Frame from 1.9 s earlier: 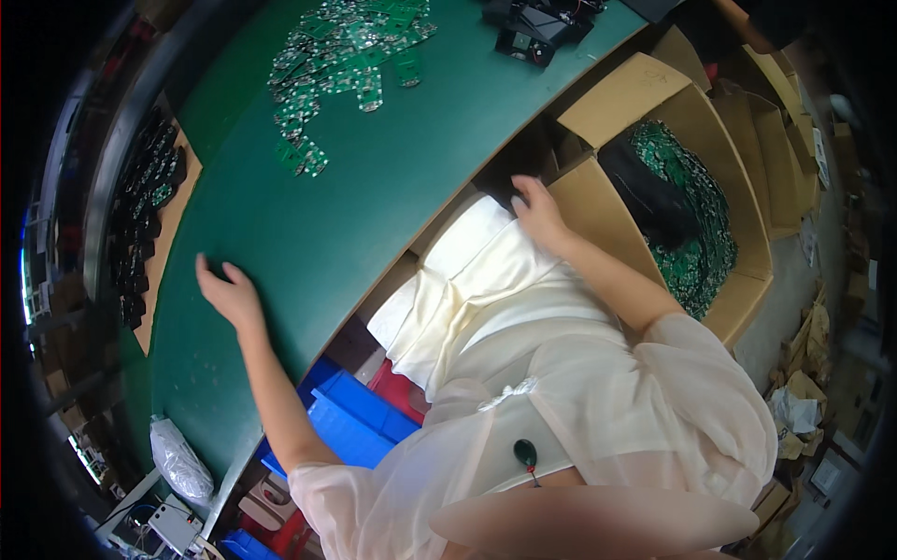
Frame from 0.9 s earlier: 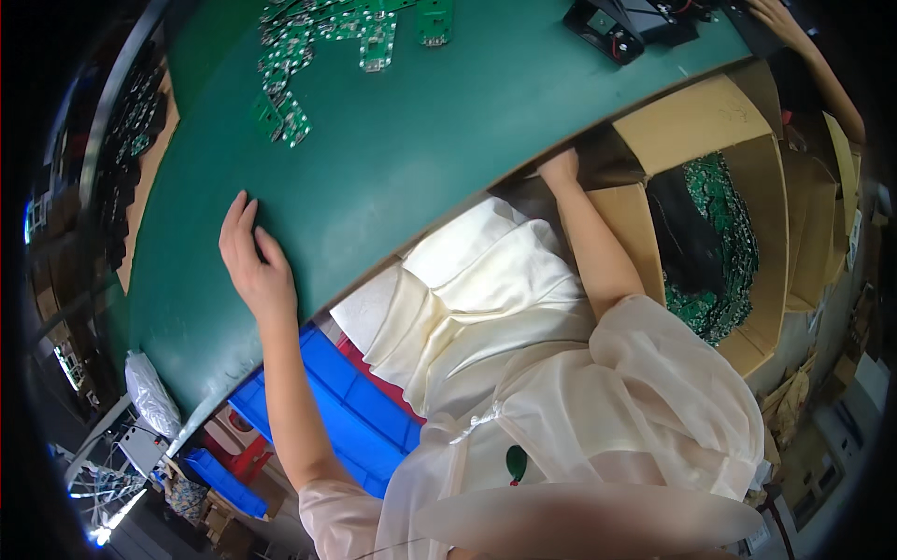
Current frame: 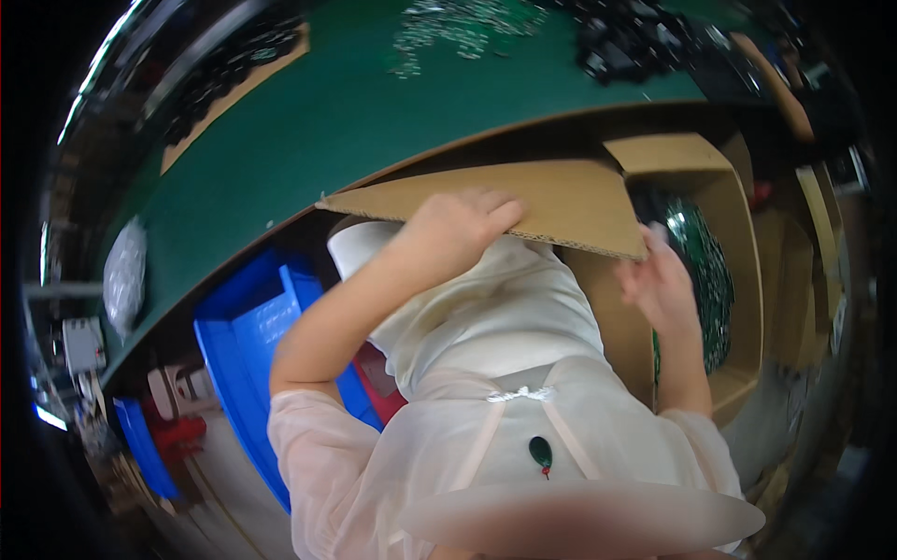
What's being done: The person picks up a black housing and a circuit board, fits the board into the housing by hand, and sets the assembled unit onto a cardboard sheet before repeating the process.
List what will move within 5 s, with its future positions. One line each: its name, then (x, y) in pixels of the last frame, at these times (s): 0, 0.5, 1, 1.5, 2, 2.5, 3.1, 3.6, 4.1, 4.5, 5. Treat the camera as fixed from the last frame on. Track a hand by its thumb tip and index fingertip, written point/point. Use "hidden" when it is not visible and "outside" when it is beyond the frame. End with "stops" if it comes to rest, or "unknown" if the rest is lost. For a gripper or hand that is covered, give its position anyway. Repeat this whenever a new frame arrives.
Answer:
large cardboard sheet: (526, 200) (312, 76) (245, 196) (281, 150) stops
black plastic housing: hidden hidden hidden hidden hidden (557, 18) outside outside (447, 70) (407, 111) (398, 133)
black plastic housing: hidden hidden hidden hidden hidden (610, 70) (590, 72) (549, 51) stops
black plastic housing: hidden hidden hidden hidden hidden (589, 73) (569, 73) (524, 56) stops
left hand: (488, 225)/(520, 203) (167, 207)/(143, 157) (117, 259)/(110, 247) (268, 178)/(258, 163) (263, 171)/(255, 151) (512, 88)/(522, 52) (584, 103)/(603, 85) (524, 32)/(495, 3) (464, 77)/(441, 49) (393, 111)/(404, 103) (380, 131)/(403, 131)
right hand: (657, 232)/(628, 233) (654, 171)/(665, 143) (411, 195)/(398, 187) (374, 133)/(384, 127) outside (577, 7)/(581, 9) outside outside (465, 70)/(461, 55) (430, 98)/(419, 89) (410, 100)/(399, 95)

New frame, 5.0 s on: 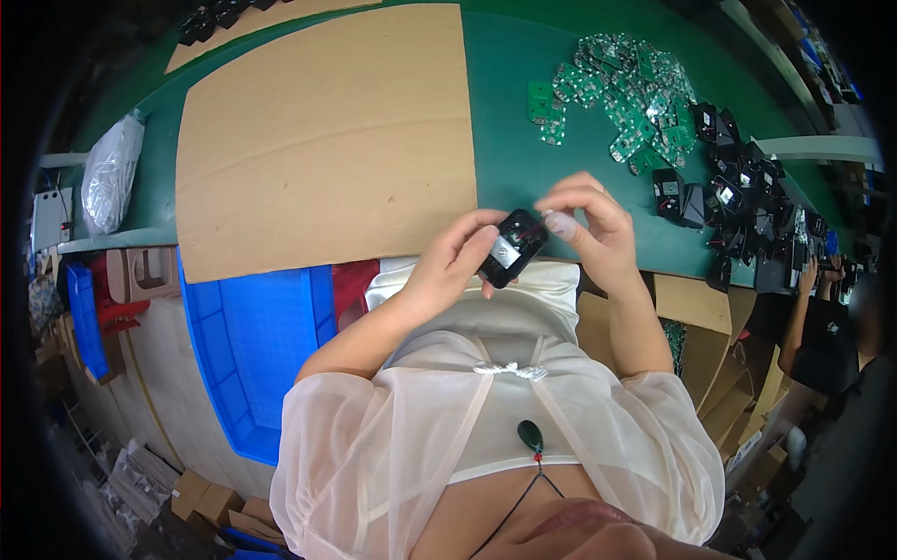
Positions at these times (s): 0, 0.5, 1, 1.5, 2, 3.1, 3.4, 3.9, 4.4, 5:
black plastic housing: (513, 248) (504, 246) (488, 206) (503, 221) (505, 222) (522, 245) (516, 258) (517, 250) (517, 249) (512, 246)
green circuit board: (540, 99) (544, 108) (574, 137) (544, 205) (544, 209) (536, 246) (542, 259) (539, 251) (539, 249) (528, 246)
left hand: (490, 226)/(510, 219) (493, 248)/(501, 214) (479, 209)/(479, 176) (508, 229)/(504, 189) (512, 227)/(507, 187) (531, 251)/(537, 239) (532, 255)/(536, 242) (534, 250)/(532, 213) (533, 252)/(533, 214) (520, 243)/(523, 210)
right hand: (549, 222)/(541, 205) (562, 105)/(544, 87) (587, 137)/(580, 116) (566, 210)/(576, 188) (564, 214)/(574, 195) (555, 250)/(558, 243) (555, 255)/(558, 246) (561, 265)/(563, 252) (566, 271)/(558, 251) (554, 261)/(558, 219)

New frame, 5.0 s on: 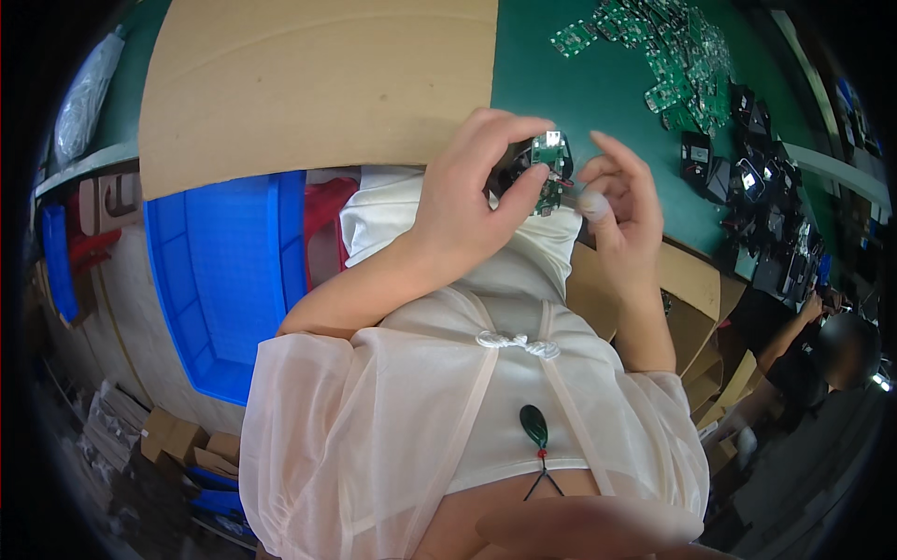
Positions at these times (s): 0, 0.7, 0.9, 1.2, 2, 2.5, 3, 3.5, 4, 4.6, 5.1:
black plastic housing: (526, 168) (522, 154) (509, 181) (523, 179) (543, 171) (539, 183) (531, 174) (430, 119) (194, 14) outside outside
green circuit board: (548, 171) (534, 157) (532, 179) (519, 217) (552, 187) (543, 187) (534, 172) (429, 117) (192, 9) (188, 1) outside
left hand: (536, 167)/(547, 129) (521, 163)/(519, 117) (510, 172)/(518, 135) (523, 194)/(535, 167) (534, 188)/(534, 142) (538, 198)/(537, 144) (523, 185)/(524, 140) (421, 112)/(413, 73) (176, 18)/(174, 19) outside (503, 135)/(523, 119)
right hand: (572, 196)/(585, 149) (560, 181)/(570, 151) (573, 201)/(593, 171) (548, 248)/(561, 214) (570, 211)/(572, 188) (562, 217)/(560, 191) (542, 199)/(549, 170) (459, 144)/(464, 88) (429, 176)/(420, 113) (640, 68)/(650, 43) (707, 181)/(716, 183)

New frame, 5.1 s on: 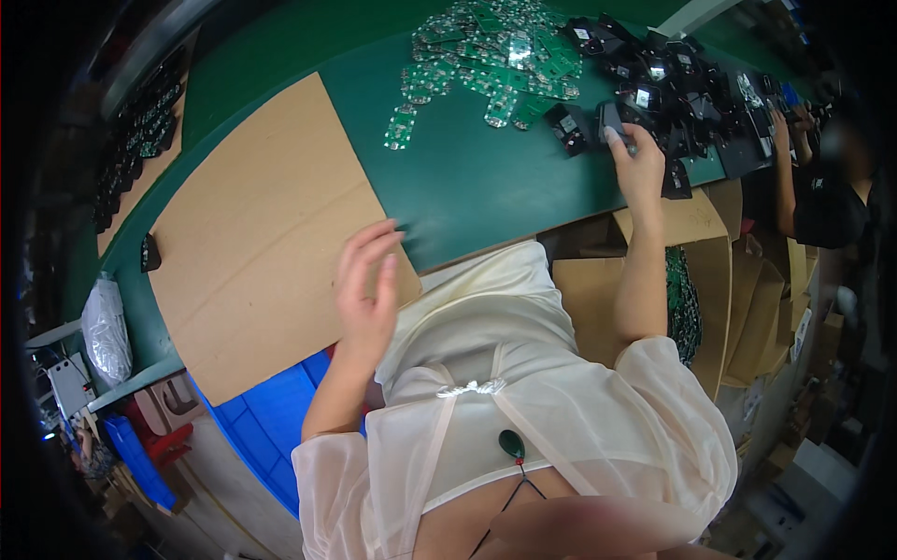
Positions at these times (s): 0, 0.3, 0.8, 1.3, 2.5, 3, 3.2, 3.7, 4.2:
black plastic housing: (611, 126) (504, 207) (448, 256) (398, 257) (417, 234) (423, 234) (428, 243) (424, 257) (421, 249)
green circuit board: (399, 127) (399, 127) (399, 127) (407, 134) (421, 200) (423, 233) (432, 236) (438, 251) (440, 247)
left hand: (392, 254)/(397, 233) (513, 236)/(485, 177) (453, 261)/(440, 229) (390, 261)/(395, 228) (414, 234)/(402, 203) (424, 230)/(414, 201) (439, 236)/(426, 207) (436, 245)/(429, 223) (443, 244)/(437, 233)
right hand: (607, 133)/(619, 126) (524, 226)/(527, 208) (465, 226)/(463, 214) (415, 149)/(409, 130) (450, 193)/(459, 182) (448, 234)/(454, 216) (454, 219)/(451, 206) (448, 230)/(443, 224) (466, 241)/(460, 230)

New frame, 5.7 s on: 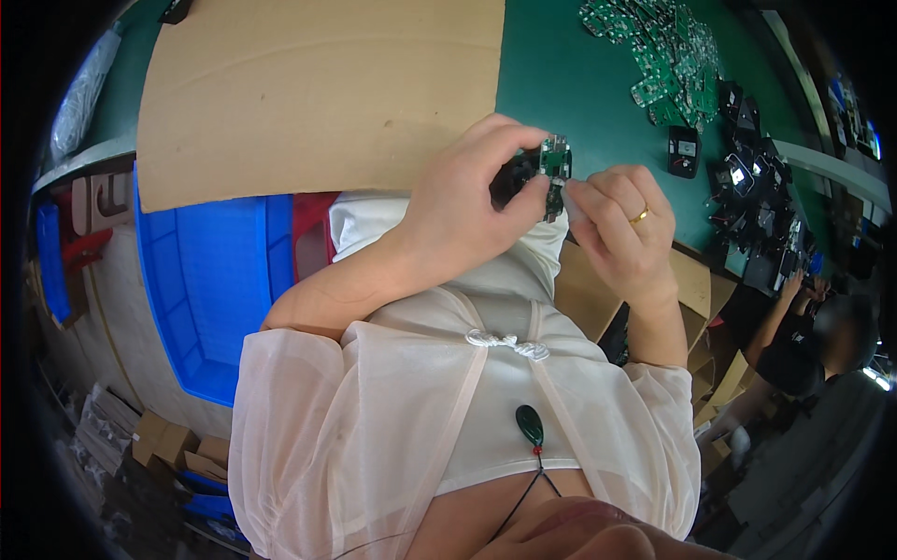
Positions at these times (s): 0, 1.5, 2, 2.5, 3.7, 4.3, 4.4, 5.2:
black plastic housing: (521, 175) (525, 162) (533, 177) (535, 174) outside outside outside outside
black plastic housing: (683, 151) (683, 151) (683, 151) (683, 151) (683, 151) (683, 151) (683, 151) (539, 189)
green circuit board: (555, 175) (552, 160) (513, 217) (552, 179) outside outside outside outside
left hand: (533, 180)/(547, 147) (522, 171)/(531, 128) (529, 189)/(533, 160) (523, 189)/(521, 153) outside outside unknown
right hand: (577, 203)/(577, 186) (553, 164)/(560, 142) (522, 235)/(529, 210) (554, 188)/(563, 179) (496, 126)/(496, 91) (701, 116)/(712, 113) (715, 137)/(733, 139) (587, 193)/(588, 166)

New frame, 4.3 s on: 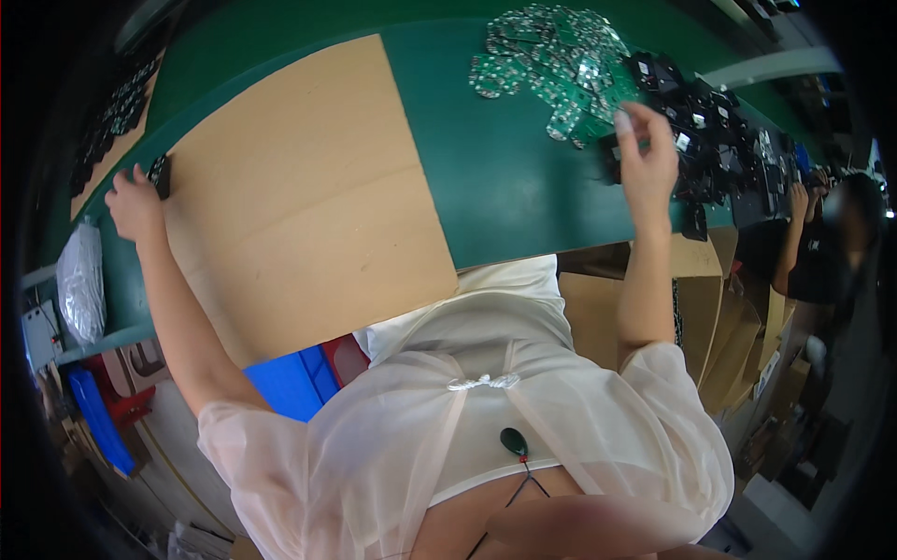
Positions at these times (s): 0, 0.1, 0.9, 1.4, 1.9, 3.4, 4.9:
black plastic housing: (612, 158) (612, 158) (506, 262) (476, 261) (474, 232) (474, 233) (496, 245)
green circuit board: (563, 120) (563, 120) (563, 120) (557, 122) (563, 129) (515, 221) (514, 255)
left hand: (136, 163)/(124, 173) (142, 156)/(130, 158) (497, 266)/(499, 238) (459, 264)/(464, 237) (462, 232)/(462, 221) (475, 237)/(464, 219) (509, 267)/(515, 251)
right hand: (617, 118)/(626, 106) (640, 126)/(658, 115) (541, 255)/(531, 234) (578, 121)/(558, 99) (578, 140)/(575, 121) (537, 235)/(545, 210) (544, 263)/(541, 256)

